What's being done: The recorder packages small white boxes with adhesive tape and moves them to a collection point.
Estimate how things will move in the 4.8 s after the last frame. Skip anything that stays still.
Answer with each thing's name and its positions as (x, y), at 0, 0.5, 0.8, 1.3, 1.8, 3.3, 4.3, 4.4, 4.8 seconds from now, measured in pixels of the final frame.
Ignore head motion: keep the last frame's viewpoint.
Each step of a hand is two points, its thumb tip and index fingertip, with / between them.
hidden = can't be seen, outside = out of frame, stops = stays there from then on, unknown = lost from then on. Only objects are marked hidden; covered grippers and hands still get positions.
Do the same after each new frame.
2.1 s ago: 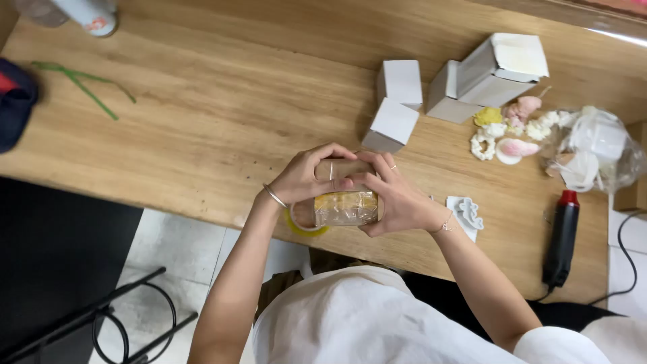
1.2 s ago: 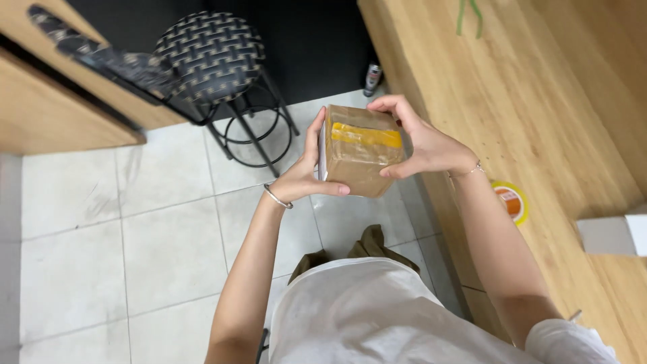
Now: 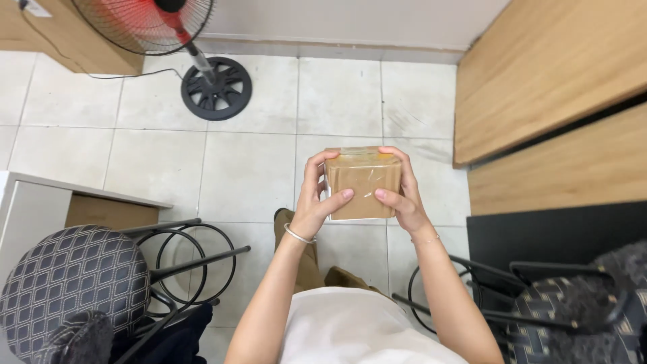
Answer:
brown cardboard box with yellow tape: (363, 184) (201, 75) (119, 55) outside outside outside outside outside outside
left hand: (350, 194)/(335, 155) (189, 86)/(164, 60) (109, 66)/(84, 59) outside outside outside outside outside outside
right hand: (380, 192)/(382, 150) (215, 80)/(210, 42) (130, 50)/(111, 24) outside outside outside outside outside outside

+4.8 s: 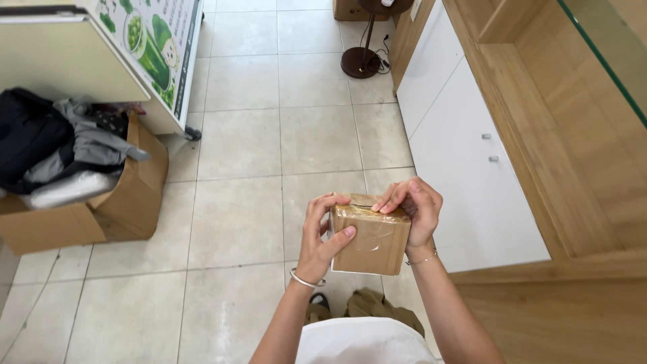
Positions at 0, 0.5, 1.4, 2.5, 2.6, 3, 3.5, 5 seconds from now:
brown cardboard box with yellow tape: (369, 236) (330, 51) outside outside outside outside outside outside
left hand: (353, 233)/(346, 204) (319, 49)/(315, 38) outside outside outside outside outside outside
right hand: (416, 183)/(401, 202) (361, 18)/(356, 32) outside outside outside outside outside outside

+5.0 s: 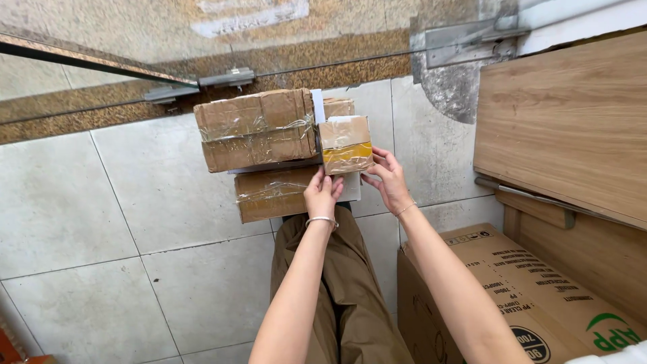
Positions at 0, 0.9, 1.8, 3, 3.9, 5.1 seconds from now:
left hand: (327, 177)/(324, 167) (332, 218)/(316, 209) outside outside outside outside
right hand: (371, 168)/(370, 148) (378, 202)/(381, 191) outside outside outside outside

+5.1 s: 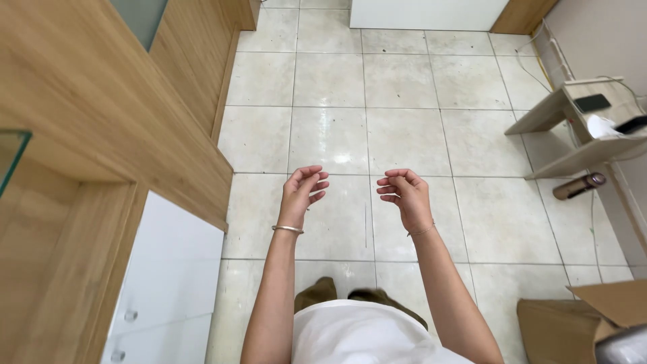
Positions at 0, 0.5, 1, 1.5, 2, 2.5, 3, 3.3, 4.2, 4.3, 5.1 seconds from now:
left hand: (316, 175)/(321, 170) (315, 37)/(318, 35) outside outside outside outside outside outside outside outside outside
right hand: (394, 177)/(388, 175) (371, 35)/(367, 35) outside outside outside outside outside outside outside outside outside

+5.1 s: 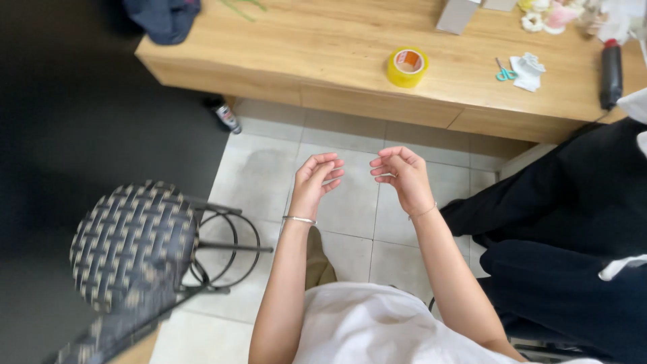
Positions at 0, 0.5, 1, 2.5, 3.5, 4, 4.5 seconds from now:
small white box: (457, 14) (457, 14) (457, 14) (432, 4) (287, 210) (271, 355) outside
left hand: (330, 163)/(335, 157) (365, 62)/(371, 63) (431, 5)/(435, 6) (399, 21)/(396, 20) (274, 221)/(240, 235) outside outside
right hand: (388, 156)/(382, 155) (424, 76)/(420, 72) (493, 8)/(489, 7) outside (276, 198)/(249, 198) outside outside

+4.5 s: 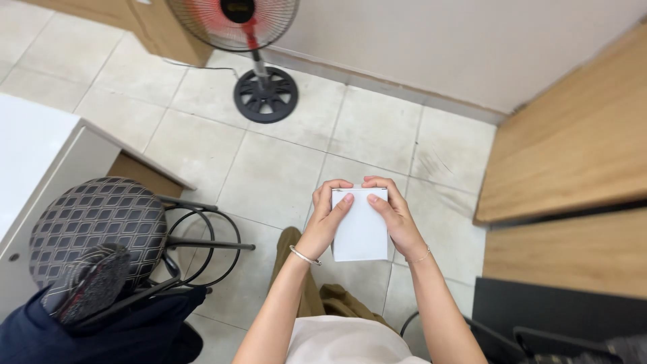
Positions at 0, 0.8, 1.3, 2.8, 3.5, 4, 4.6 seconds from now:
small white box: (360, 223) (202, 61) outside outside outside outside outside
left hand: (348, 197)/(350, 187) (180, 42)/(179, 40) outside outside outside outside outside
right hand: (372, 196)/(366, 188) (194, 28)/(191, 33) outside outside outside outside outside

